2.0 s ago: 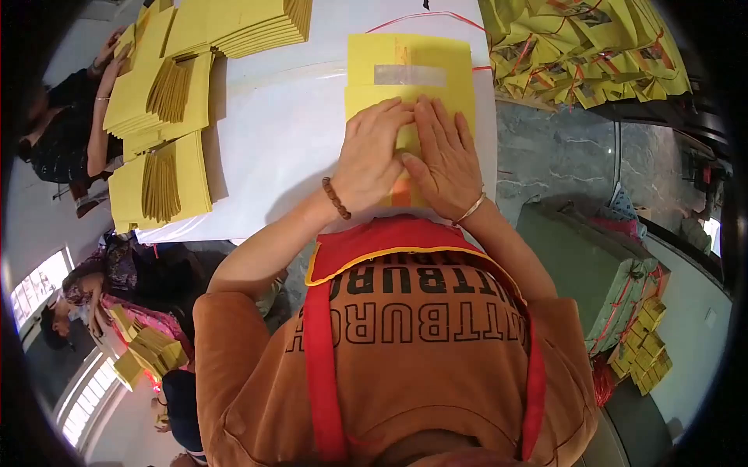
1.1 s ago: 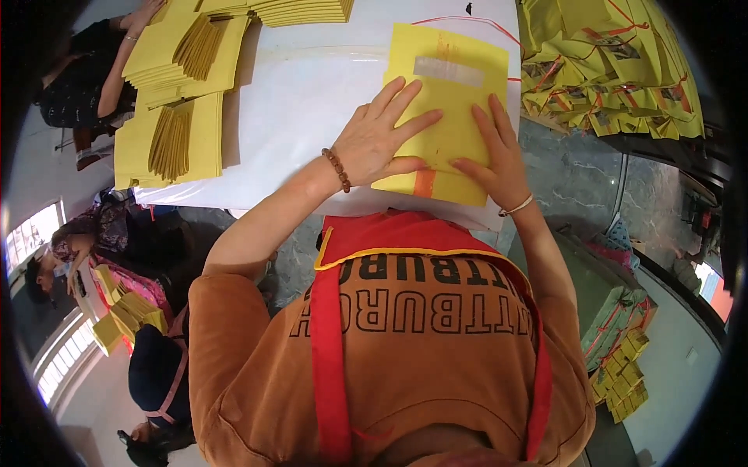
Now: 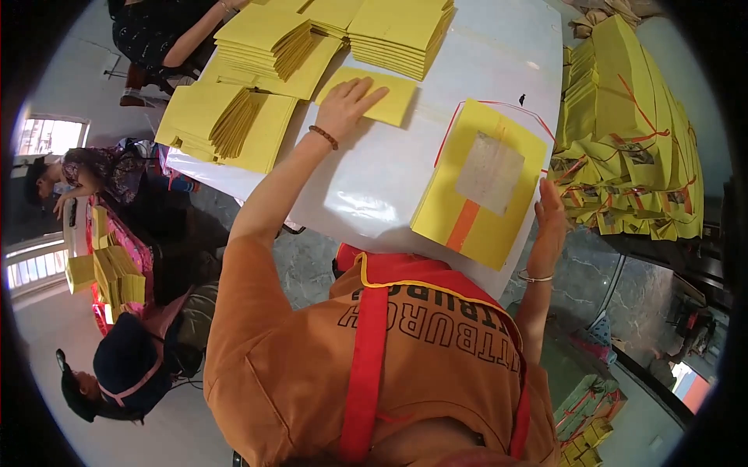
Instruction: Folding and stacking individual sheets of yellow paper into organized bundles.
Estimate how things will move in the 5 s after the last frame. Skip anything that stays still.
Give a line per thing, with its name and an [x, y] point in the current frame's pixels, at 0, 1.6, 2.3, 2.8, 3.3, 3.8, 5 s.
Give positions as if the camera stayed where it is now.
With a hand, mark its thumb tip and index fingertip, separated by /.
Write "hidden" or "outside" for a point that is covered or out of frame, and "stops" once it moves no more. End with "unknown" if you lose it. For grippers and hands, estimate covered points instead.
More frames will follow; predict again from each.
left hand: [360, 105]/[382, 88] [438, 235]/[457, 218] [446, 216]/[443, 212] [445, 212]/[442, 214] [441, 208]/[437, 212] [434, 217]/[444, 203] [441, 175]/[442, 187]
right hand: [561, 208]/[551, 182] [486, 214]/[493, 200] [524, 214]/[499, 213] [524, 211]/[498, 210] [526, 215]/[498, 209] [493, 224]/[495, 212] [504, 226]/[503, 217]

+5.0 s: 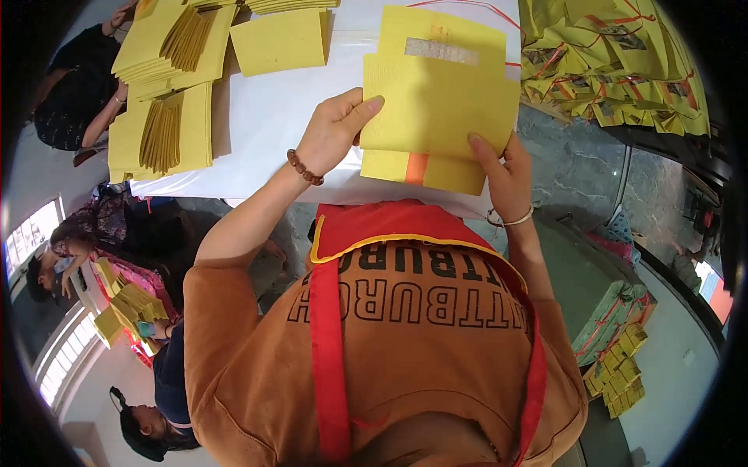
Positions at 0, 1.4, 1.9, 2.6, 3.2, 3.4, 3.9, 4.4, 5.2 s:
yellow joss paper sheets with silver foil: [437, 107] [434, 102] [433, 104] [428, 98] [426, 102] [431, 105] [437, 89] [278, 44] [285, 42]
left hand: [378, 102]/[387, 114] [416, 133]/[428, 98] [446, 140]/[467, 97] [425, 120]/[452, 90] [431, 156]/[441, 94] [434, 157]/[445, 97] [407, 114]/[431, 82] [261, 62]/[279, 37] [271, 56]/[290, 35]
right hand: [474, 140]/[473, 129] [473, 126]/[478, 103] [469, 126]/[475, 103] [420, 126]/[450, 75] [416, 126]/[444, 72] [455, 118]/[496, 68] [552, 100]/[569, 79] [496, 115]/[499, 89] [486, 114]/[487, 98]

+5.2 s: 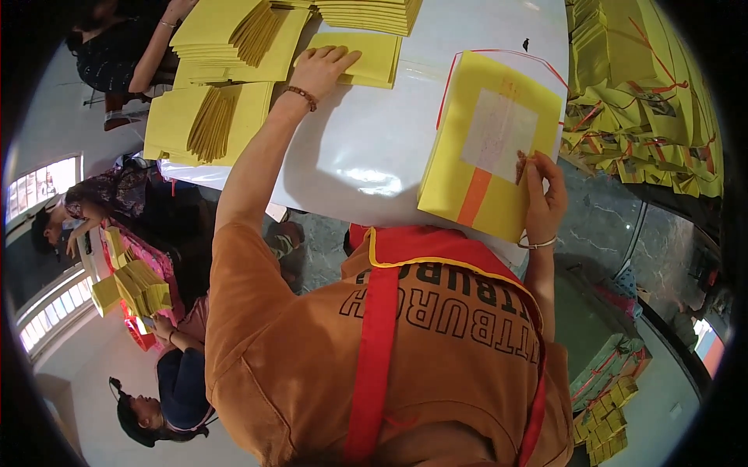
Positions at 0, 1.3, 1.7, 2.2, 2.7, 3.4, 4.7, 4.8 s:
yellow joss paper sheets with silver foil: [492, 144] [492, 144] [488, 143] [489, 141] [493, 140] [493, 134] [481, 159] [480, 158]
left hand: [333, 69]/[355, 52] [401, 88]/[410, 77] [447, 214]/[463, 199] [451, 192]/[450, 187] [449, 184]/[447, 184] [440, 170]/[469, 136] [434, 158]/[421, 154] [434, 156]/[421, 159]
right hand: [531, 168]/[535, 154] [515, 171]/[524, 157] [513, 169]/[521, 153] [536, 166]/[523, 154] [556, 176]/[526, 159] [514, 179]/[517, 167] [509, 193]/[519, 167] [507, 192]/[518, 166]

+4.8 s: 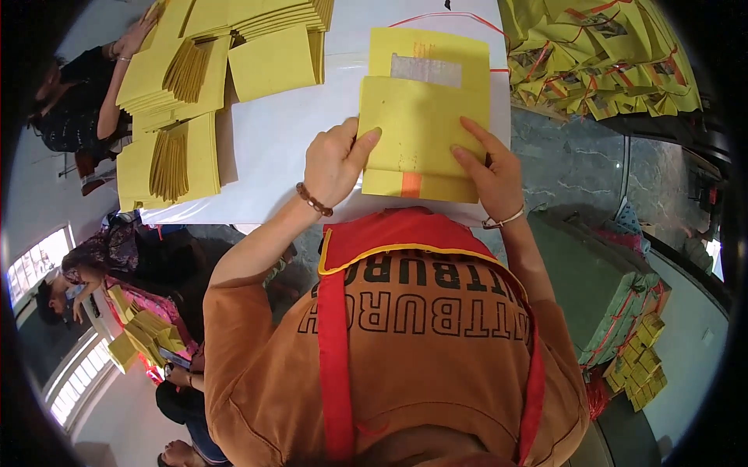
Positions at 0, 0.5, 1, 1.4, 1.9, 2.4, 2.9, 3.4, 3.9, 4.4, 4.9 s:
yellow joss paper sheets with silver foil: [423, 126] [423, 126] [424, 125] [421, 126] [420, 125] [419, 122] [424, 120] [279, 70] [285, 63] [283, 63] [272, 61]
left hand: [372, 137]/[363, 143] [376, 128]/[374, 139] [356, 112]/[341, 103] [439, 165]/[452, 122] [421, 147]/[434, 112] [412, 161]/[406, 105] [414, 166]/[437, 135] [274, 95]/[284, 66] [284, 87]/[291, 64] [294, 92]/[289, 65] [346, 116]/[350, 95]
right hand: [456, 152]/[461, 123] [454, 148]/[459, 119] [457, 144]/[463, 117] [454, 150]/[463, 116] [400, 172]/[414, 112] [402, 160]/[407, 107] [505, 112]/[511, 68] [474, 136]/[477, 99] [467, 132]/[459, 109] [460, 143]/[460, 117] [449, 153]/[452, 136]

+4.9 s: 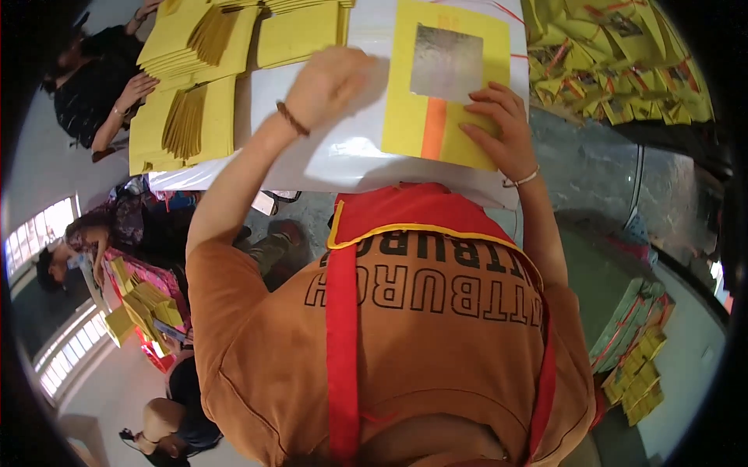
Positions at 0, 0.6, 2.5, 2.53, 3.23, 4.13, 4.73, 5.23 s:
yellow joss paper sheets with silver foil: [444, 82] [444, 81] [446, 108] [447, 101] [451, 85] stops
left hand: [366, 83]/[372, 63] [409, 140]/[411, 134] [386, 134]/[400, 119] [387, 128]/[399, 115] [403, 80]/[402, 74] [405, 95]/[396, 71] [463, 118]/[480, 80] [448, 122]/[467, 86]
right hand: [468, 127]/[471, 109] [479, 114]/[475, 114] [487, 149]/[485, 134] [486, 144]/[486, 126] [485, 107]/[495, 86] [485, 103]/[495, 85] [487, 100]/[498, 86] [438, 114]/[441, 69]

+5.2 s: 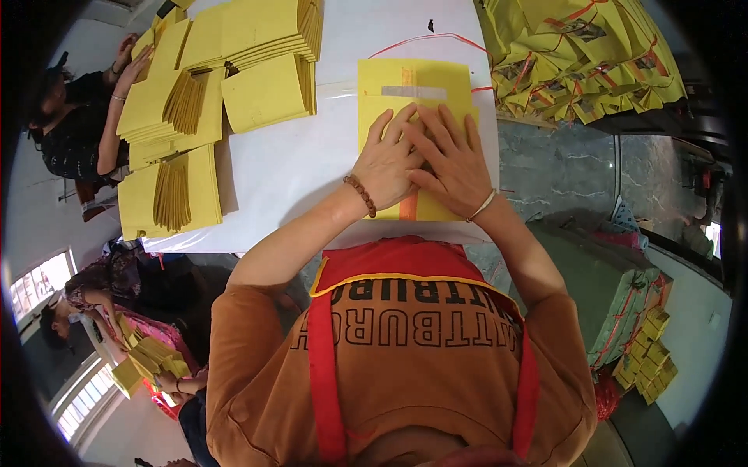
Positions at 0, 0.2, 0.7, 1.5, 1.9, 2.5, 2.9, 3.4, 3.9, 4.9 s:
yellow joss paper sheets with silver foil: [416, 140] [415, 132] [418, 147] [423, 149] [408, 153] [258, 95] [269, 96] [271, 96] [265, 98] [265, 98]
left hand: [421, 172]/[436, 135] [421, 164]/[428, 123] [425, 185]/[430, 131] [422, 178]/[432, 130] [401, 142]/[421, 114] [270, 107]/[273, 83] [291, 117]/[283, 89] [293, 123]/[280, 85] [347, 148]/[343, 111] [381, 192]/[379, 189]
right hand: [410, 171]/[408, 126] [419, 156]/[426, 109] [413, 159]/[419, 120] [457, 156]/[463, 107] [492, 141]/[507, 99] [439, 163]/[438, 133] [441, 164]/[439, 136] [455, 169]/[457, 136] [452, 164]/[450, 150] [457, 161]/[449, 156]

